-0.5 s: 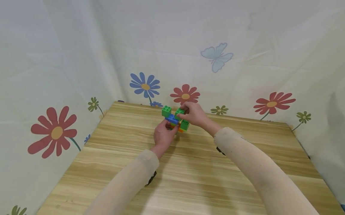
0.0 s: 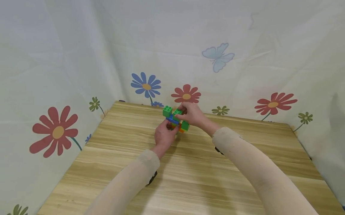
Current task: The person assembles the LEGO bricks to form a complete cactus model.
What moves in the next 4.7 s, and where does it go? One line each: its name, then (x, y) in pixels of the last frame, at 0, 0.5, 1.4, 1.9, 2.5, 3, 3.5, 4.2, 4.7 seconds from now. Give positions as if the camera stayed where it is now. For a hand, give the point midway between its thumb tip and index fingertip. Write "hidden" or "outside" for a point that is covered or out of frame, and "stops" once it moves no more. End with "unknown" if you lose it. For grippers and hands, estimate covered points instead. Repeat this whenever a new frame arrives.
right hand: (173, 114) (172, 115) (172, 115) (177, 115) (206, 119) (222, 124) (234, 134) (238, 144) (237, 149)

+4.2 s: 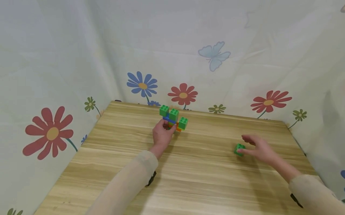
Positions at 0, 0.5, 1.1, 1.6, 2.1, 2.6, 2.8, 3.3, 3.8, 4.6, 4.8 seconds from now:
green square LEGO brick: (239, 149) (240, 149) (240, 149) (234, 144) (213, 125) (193, 114) (188, 111) (178, 108) stops
right hand: (234, 142) (234, 147) (234, 149) (228, 142) (208, 125) (189, 115) (184, 112) (176, 108) (173, 110) (173, 112) (174, 113)

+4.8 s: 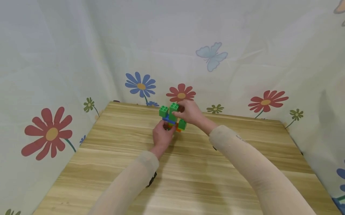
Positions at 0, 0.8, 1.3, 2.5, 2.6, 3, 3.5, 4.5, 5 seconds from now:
LEGO cactus model: (172, 122) (172, 121) (172, 121) (173, 120) (173, 120) (173, 121) (173, 121) (174, 121) (180, 126)
green square LEGO brick: (173, 117) (173, 117) (173, 117) (173, 116) (173, 116) (173, 116) (173, 117) (174, 115) (180, 119)
green square LEGO brick: (174, 108) (174, 108) (174, 109) (174, 109) (174, 109) (174, 109) (175, 109) (176, 106) (181, 110)
left hand: (170, 125) (169, 125) (168, 126) (158, 113) (158, 113) (160, 112) (160, 113) (162, 113) (168, 120)
right hand: (172, 113) (171, 113) (171, 113) (184, 121) (184, 122) (183, 123) (182, 123) (183, 121) (189, 125)

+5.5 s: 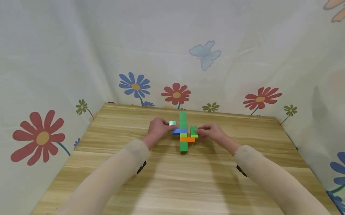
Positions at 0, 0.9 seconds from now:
LEGO cactus model: (183, 132) (186, 139)
green square LEGO brick: (183, 125) (185, 132)
green square LEGO brick: (183, 117) (185, 125)
left hand: (170, 127) (172, 135)

